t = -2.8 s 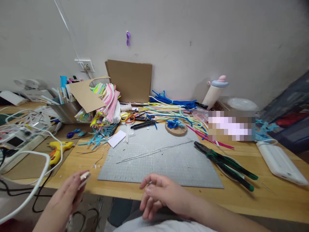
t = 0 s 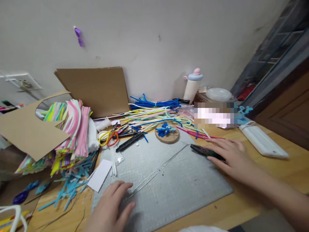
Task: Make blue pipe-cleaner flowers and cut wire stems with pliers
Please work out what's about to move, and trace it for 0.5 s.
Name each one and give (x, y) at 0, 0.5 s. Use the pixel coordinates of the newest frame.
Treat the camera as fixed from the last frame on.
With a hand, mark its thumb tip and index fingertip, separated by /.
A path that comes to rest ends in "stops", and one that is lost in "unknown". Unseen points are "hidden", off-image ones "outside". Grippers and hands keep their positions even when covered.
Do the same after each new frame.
left hand: (132, 202)/(134, 187) (135, 195)/(133, 195)
right hand: (208, 157)/(203, 147) (217, 156)/(210, 145)

